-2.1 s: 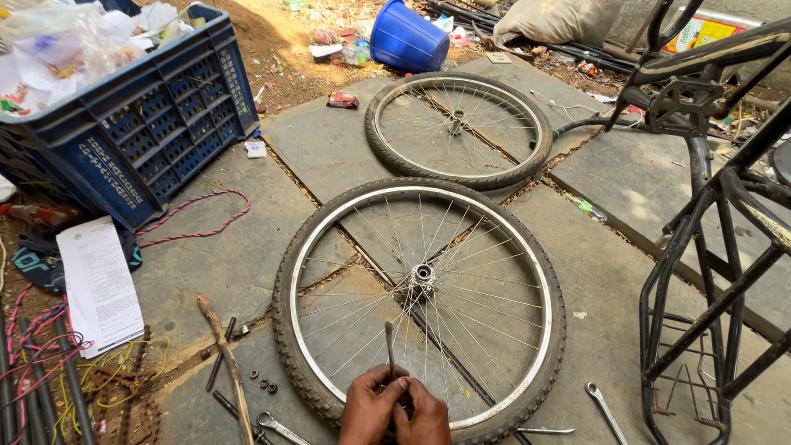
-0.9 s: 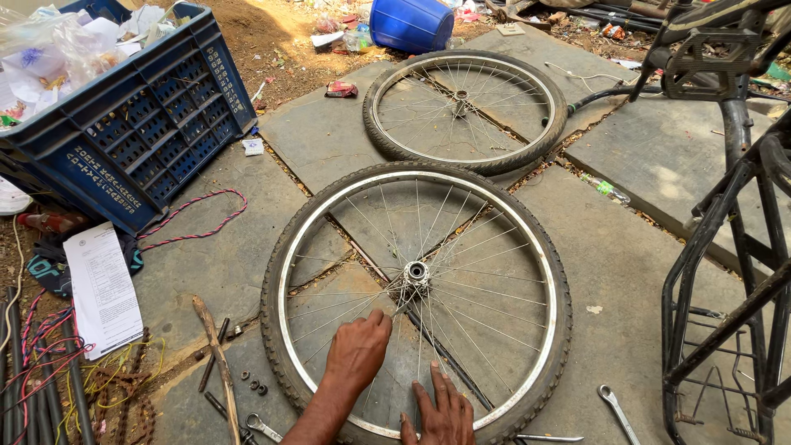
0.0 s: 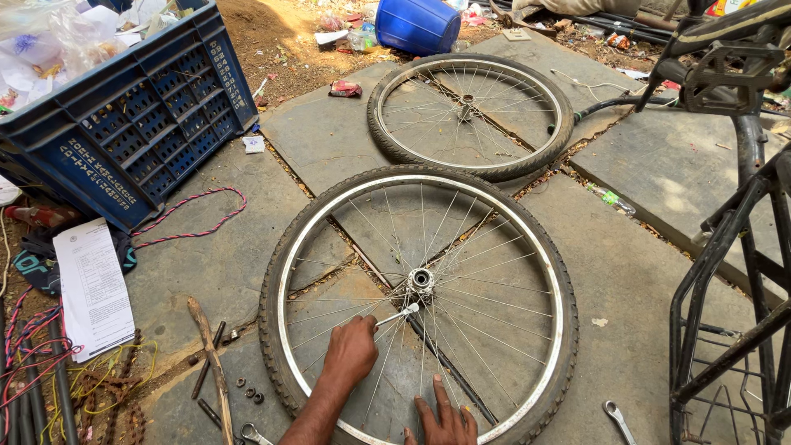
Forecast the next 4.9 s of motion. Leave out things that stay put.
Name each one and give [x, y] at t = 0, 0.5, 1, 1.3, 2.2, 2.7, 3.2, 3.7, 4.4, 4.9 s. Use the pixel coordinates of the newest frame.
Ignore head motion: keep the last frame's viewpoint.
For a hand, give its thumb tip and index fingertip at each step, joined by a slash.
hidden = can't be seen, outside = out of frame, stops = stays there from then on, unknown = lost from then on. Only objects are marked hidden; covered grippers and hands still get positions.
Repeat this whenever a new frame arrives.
metal tire lever: [389, 319] [394, 322] [400, 321] [397, 320] [397, 330] [374, 395] [377, 382] [390, 395] [376, 381] [373, 382]
left hand: [369, 330]/[373, 329] [392, 323]/[380, 339] [395, 322]/[380, 353] [392, 320]/[383, 351] [394, 340]/[385, 349] [353, 411]/[357, 416] [373, 436]/[363, 403] [388, 418]/[374, 403] [370, 392]/[364, 395] [365, 394]/[361, 397]
right hand: [410, 431]/[420, 398] [412, 416]/[422, 393] [412, 415]/[423, 392] [412, 415]/[422, 393] [410, 412]/[422, 391] [414, 420]/[421, 391] [417, 425]/[421, 395] [418, 423]/[423, 393] [419, 427]/[429, 378] [419, 423]/[426, 386]

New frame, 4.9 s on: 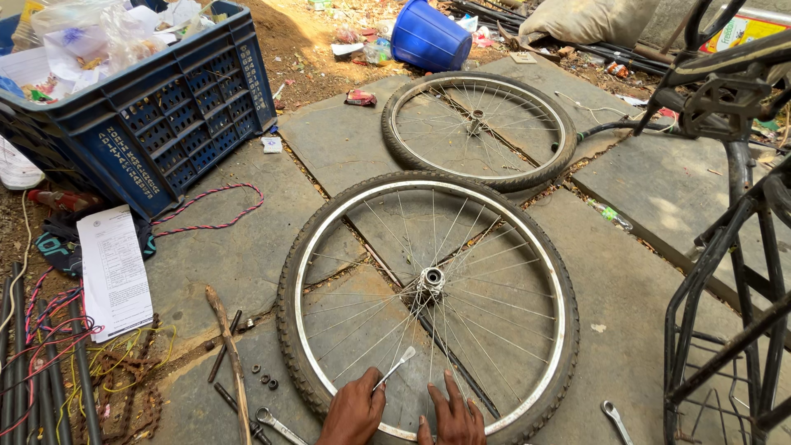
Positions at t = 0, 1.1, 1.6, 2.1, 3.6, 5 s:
metal tire lever: [388, 375] [391, 380] [392, 383] [389, 389] [551, 428] [538, 428]
left hand: [380, 386]/[376, 388] [383, 391]/[378, 393] [383, 394]/[379, 395] [384, 396]/[387, 398] outside/[458, 436] outside/[398, 418]
right hand: [427, 419]/[435, 384] [427, 422]/[431, 400] [425, 422]/[430, 400] [425, 426]/[433, 401] [545, 434]/[540, 421] [536, 430]/[535, 413]

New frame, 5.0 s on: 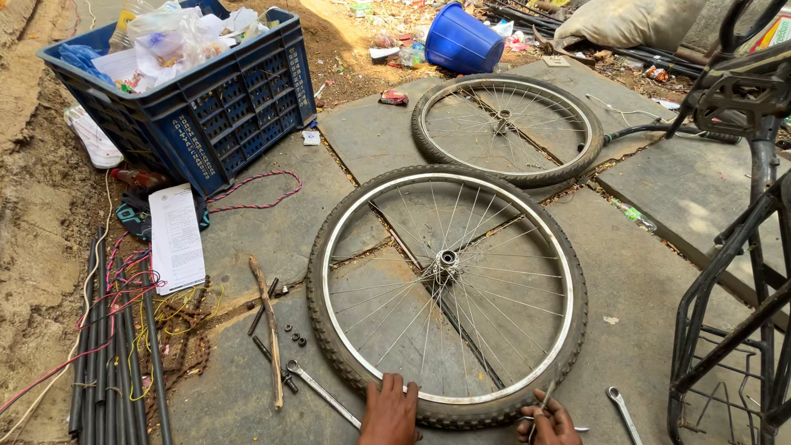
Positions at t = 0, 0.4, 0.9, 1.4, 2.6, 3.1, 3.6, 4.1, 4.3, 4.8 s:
metal tire lever: [541, 410] [486, 401] [501, 397] [499, 398] [497, 400] [535, 415] [532, 406] [470, 422] [463, 426] [459, 434]
left hand: [418, 436]/[407, 386] [444, 444]/[450, 404] [428, 425]/[436, 389] [418, 428]/[425, 389] [420, 417]/[429, 411] [407, 418]/[411, 392] [426, 413]/[427, 373] [403, 409]/[417, 389] [412, 410]/[422, 405] [413, 424]/[424, 409]
right hand: [539, 411]/[539, 397] [497, 426]/[489, 404] [508, 423]/[504, 402] [508, 422]/[504, 402] [503, 421]/[500, 401] [538, 412]/[540, 396] [533, 415]/[536, 399] [471, 437]/[470, 417] outside/[469, 428] outside/[460, 425]

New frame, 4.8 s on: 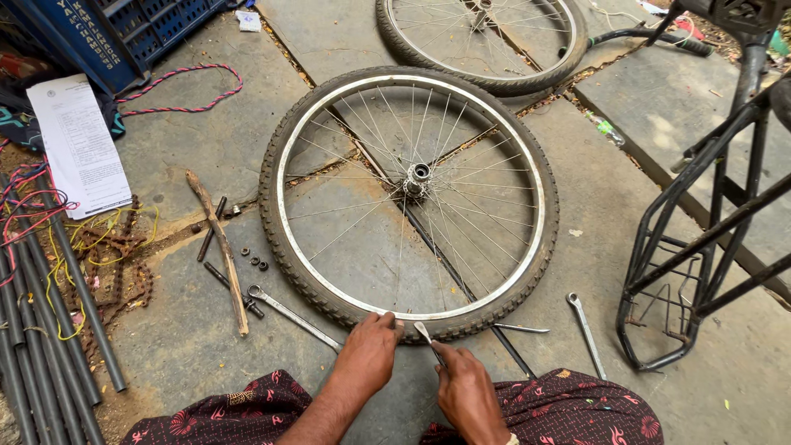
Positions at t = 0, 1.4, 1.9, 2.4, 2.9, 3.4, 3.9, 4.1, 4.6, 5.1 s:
metal tire lever: [435, 350] [419, 347] [436, 330] [443, 345] [435, 344] [439, 342] [446, 354] [450, 350] [436, 357] [443, 335]
left hand: [389, 343]/[398, 328] [387, 372]/[394, 332] [391, 375]/[402, 333] [397, 378]/[410, 327] [400, 376]/[408, 326] [402, 387]/[413, 329] [408, 346]/[403, 318] stops
right hand: [442, 367]/[435, 341] [421, 384]/[422, 344] [443, 339]/[437, 334] [455, 360]/[443, 342] [448, 384]/[435, 342] [448, 360]/[440, 337] [460, 377]/[450, 351] [462, 366]/[450, 346] [444, 377]/[439, 355] [439, 333]/[441, 328]

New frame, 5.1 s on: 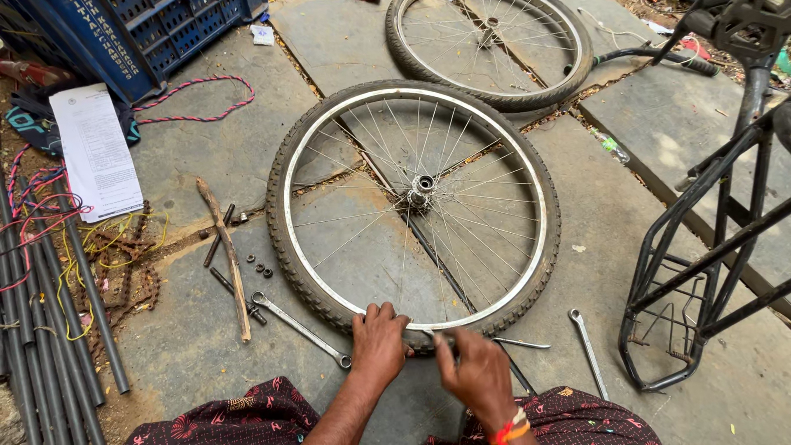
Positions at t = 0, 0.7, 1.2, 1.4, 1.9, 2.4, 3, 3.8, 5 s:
metal tire lever: [442, 341] [439, 299] [450, 307] [455, 339] [447, 351] [445, 349] [438, 301] [423, 276] [400, 274]
metal tire lever: [522, 342] [522, 342] [522, 342] [522, 342] [522, 342] [522, 342] [522, 342] [522, 342] [477, 369]
left hand: [408, 351]/[406, 323] [408, 349]/[403, 319] [407, 350]/[405, 319] [401, 346]/[411, 330] [413, 372]/[425, 334] [414, 382]/[424, 335] [421, 359]/[415, 328] [432, 295]/[423, 285] [409, 286]/[406, 286]
right hand: [439, 340]/[441, 335] [438, 238]/[438, 250] [454, 263]/[457, 267] [467, 339]/[470, 328] [458, 378]/[452, 354] [451, 365]/[446, 351] [429, 238]/[434, 248] [501, 278]/[499, 277] [481, 360]/[472, 359]

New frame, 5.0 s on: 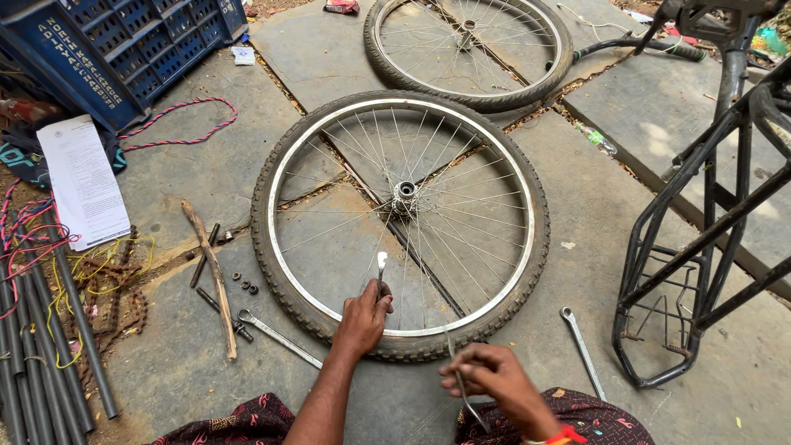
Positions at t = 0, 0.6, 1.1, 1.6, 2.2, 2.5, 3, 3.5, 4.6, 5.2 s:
metal tire lever: [459, 377] [426, 368] [419, 362] [420, 364] [414, 359] [421, 366] [422, 361] [416, 300] [421, 303] [418, 294]
right hand: [463, 367]/[455, 366] [431, 384]/[424, 358] [427, 376]/[420, 352] [423, 376]/[418, 353] [414, 372]/[412, 352] [420, 361]/[417, 347] [444, 379]/[434, 361] [420, 265]/[415, 270] [422, 296]/[432, 281] [418, 302]/[412, 301]

